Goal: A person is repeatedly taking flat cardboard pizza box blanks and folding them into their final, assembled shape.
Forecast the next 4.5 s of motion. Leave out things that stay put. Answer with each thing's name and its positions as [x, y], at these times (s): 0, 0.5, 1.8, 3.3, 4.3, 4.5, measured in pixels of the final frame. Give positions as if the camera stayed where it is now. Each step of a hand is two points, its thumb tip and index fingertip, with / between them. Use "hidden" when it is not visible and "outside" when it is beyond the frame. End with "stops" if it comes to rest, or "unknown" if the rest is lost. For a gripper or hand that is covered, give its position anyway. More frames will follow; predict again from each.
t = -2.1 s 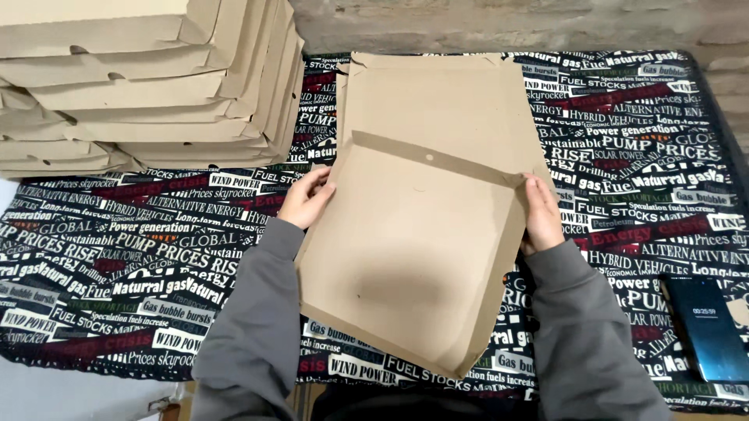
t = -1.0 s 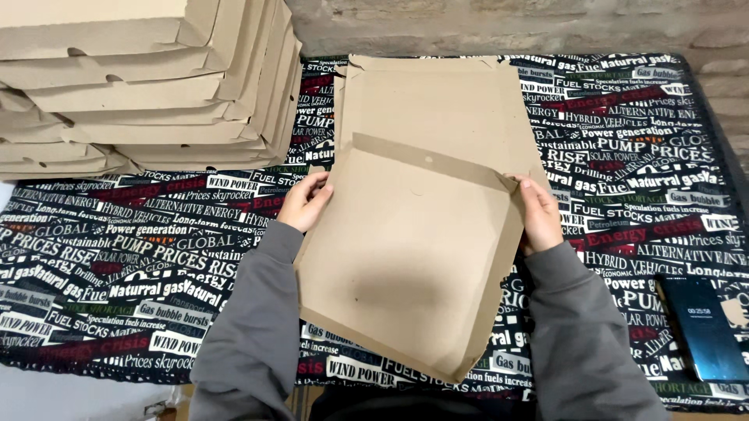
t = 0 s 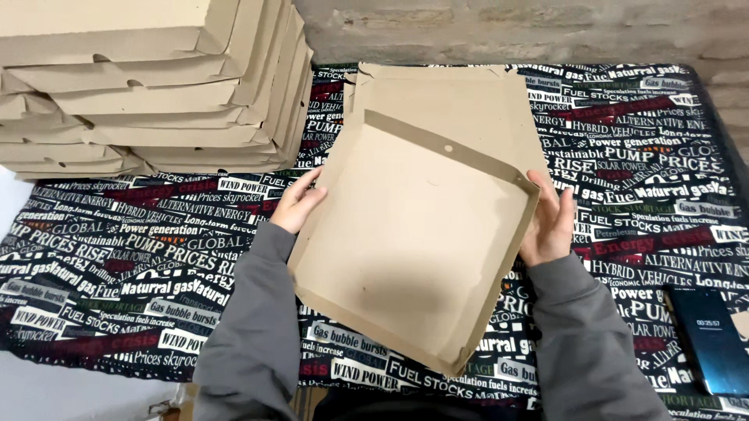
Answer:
cardboard pizza box lid: [412, 239] [411, 176] outside [61, 1] stops
cardboard pizza box base: [451, 111] [451, 111] [451, 111] [445, 139] [447, 147] [448, 151]
left hand: [326, 189]/[327, 166] [309, 173]/[316, 160] outside [356, 188]/[354, 183] [384, 221]/[380, 218] [391, 231]/[386, 211]
right hand: [570, 186]/[530, 170] [496, 212]/[510, 183] [537, 192]/[493, 184] [489, 212]/[490, 195] [475, 214]/[475, 211] [471, 218]/[468, 213]

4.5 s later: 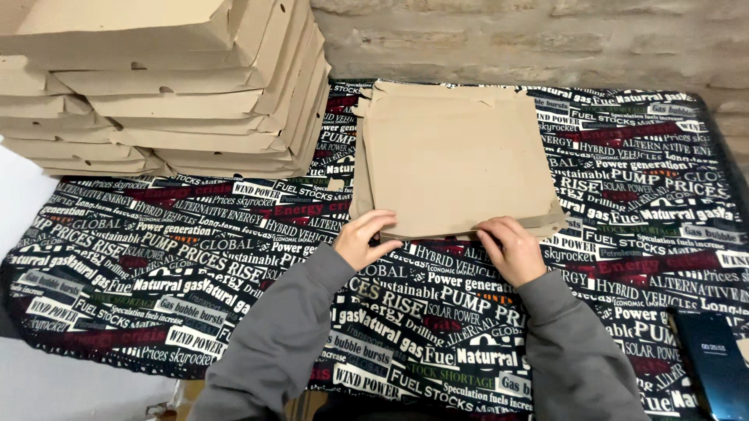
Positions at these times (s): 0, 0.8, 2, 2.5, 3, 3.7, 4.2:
cardboard pizza box base: [459, 167] [428, 168] [431, 176] [433, 176] [415, 215] [416, 231] [419, 246]
left hand: [402, 242]/[397, 222] [334, 193]/[329, 188] [444, 273]/[428, 280] [448, 271]/[433, 272] [316, 184]/[314, 183] [312, 179]/[306, 165] [302, 181]/[323, 172]
right hand: [479, 233]/[476, 228] [508, 242]/[490, 211] [455, 258]/[457, 264] [449, 260]/[449, 268] [497, 248]/[504, 279] [515, 235]/[512, 216] [527, 233]/[524, 214]

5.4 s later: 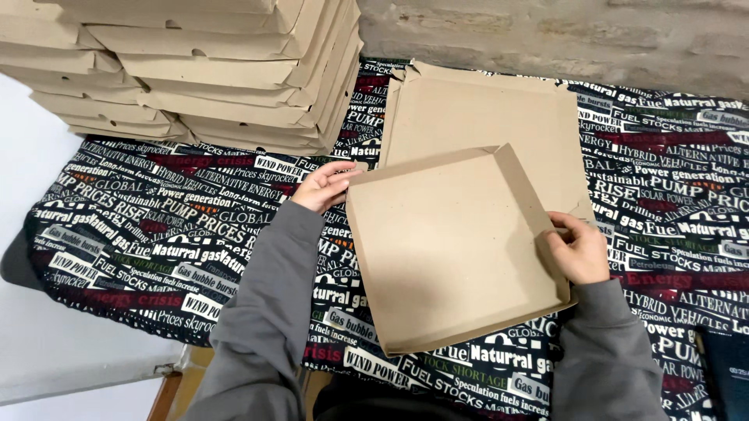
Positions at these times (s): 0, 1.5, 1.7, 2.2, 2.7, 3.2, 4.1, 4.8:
cardboard pizza box lid: hidden outside outside [413, 25] [557, 172] [492, 195] [478, 201] [444, 230]
cardboard pizza box base: [454, 248] [512, 219] [527, 221] [558, 229] [558, 229] hidden hidden hidden
left hand: [348, 183]/[355, 167] [302, 1]/outside outside [338, 123]/[222, 80] [431, 198]/[390, 194] [396, 245]/[367, 245] [395, 261]/[379, 237] [337, 160]/[331, 158]
right hand: [551, 235]/[549, 216] [565, 219]/[567, 208] [574, 217]/[575, 208] [616, 206]/[577, 206] [629, 208]/[614, 183] [553, 217]/[563, 215] [557, 215]/[554, 202] [541, 223]/[531, 206]

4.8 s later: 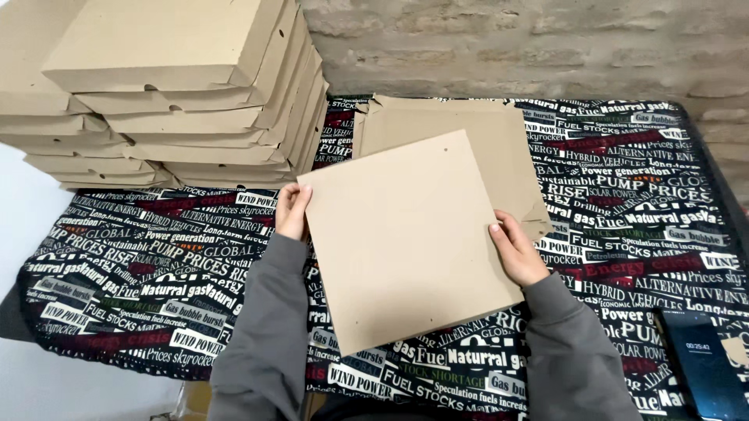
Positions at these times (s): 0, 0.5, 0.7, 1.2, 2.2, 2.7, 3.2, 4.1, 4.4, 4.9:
cardboard pizza box lid: [407, 240] [404, 254] [407, 260] [424, 305] [457, 223] [369, 125] [72, 39] [10, 29] outside outside
left hand: [307, 187]/[302, 186] [320, 195]/[315, 195] [316, 199]/[318, 197] [353, 220]/[362, 216] [360, 226]/[357, 202] [224, 190]/[246, 158] outside [80, 74]/[46, 53] [8, 92]/outside [49, 92]/outside
right hand: [498, 226]/[488, 211] [483, 232]/[476, 219] [491, 231]/[484, 219] [501, 222]/[506, 210] [580, 208]/[575, 204] [552, 203]/[537, 199] [526, 214]/[512, 211] [510, 224]/[499, 218] [509, 223]/[498, 218] [503, 227]/[493, 222]

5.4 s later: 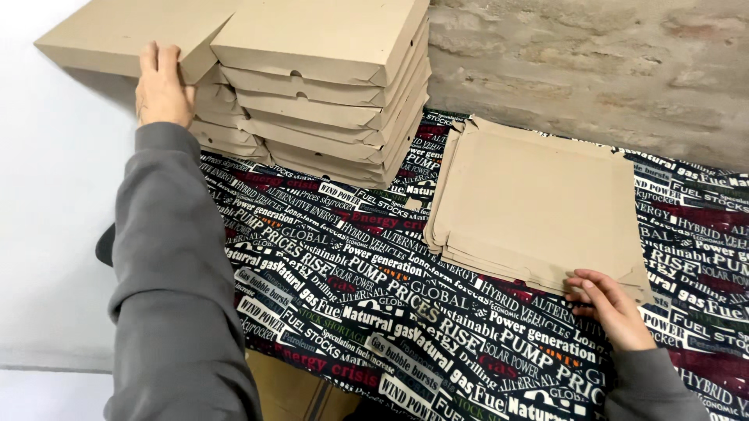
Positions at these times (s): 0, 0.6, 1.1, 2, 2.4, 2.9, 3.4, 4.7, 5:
cardboard pizza box lid: [140, 26] [144, 28] [195, 30] [195, 30] [195, 30] [195, 30] hidden hidden hidden
cardboard pizza box blank with notches: [543, 201] [543, 201] [543, 201] [544, 203] [544, 207] [549, 210] [554, 211] [523, 201] [528, 213]
left hand: [190, 87]/[177, 55] [206, 68]/[183, 53] [369, 138]/[367, 129] [439, 228]/[444, 216] [447, 225]/[453, 231] [462, 250]/[464, 245] [465, 252]/[465, 250] [423, 208]/[423, 200] [427, 214]/[428, 192]
right hand: [588, 284]/[573, 273] [585, 284]/[575, 273] [575, 289]/[579, 270] [568, 292]/[573, 274] [560, 295]/[566, 274] [576, 283]/[576, 279] [571, 285]/[571, 281] [604, 290]/[614, 259] [560, 301]/[552, 292]

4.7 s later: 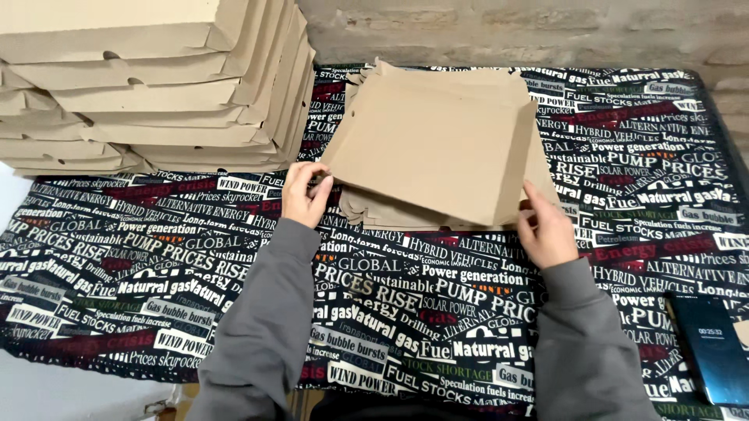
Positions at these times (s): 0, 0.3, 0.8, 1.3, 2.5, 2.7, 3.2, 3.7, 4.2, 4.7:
cardboard pizza box blank with notches: [431, 146] [438, 157] [437, 156] [443, 154] [450, 187] [440, 230] [426, 252] [426, 258] [428, 260] [434, 257]
left hand: [331, 179]/[329, 171] [338, 184]/[333, 160] [437, 260]/[428, 260] [436, 253]/[424, 256] [386, 226]/[383, 208] [294, 168]/[296, 159] [317, 177]/[311, 161] [312, 174]/[322, 173] [325, 189]/[327, 174] [325, 193]/[328, 178]
right hand: [521, 214]/[523, 182] [483, 236]/[476, 230] [463, 241]/[465, 234] [457, 242]/[465, 235] [529, 203]/[554, 173] [523, 204]/[533, 185] [502, 218]/[500, 193] [499, 217]/[496, 193] [501, 216]/[500, 194] [515, 206]/[526, 195]

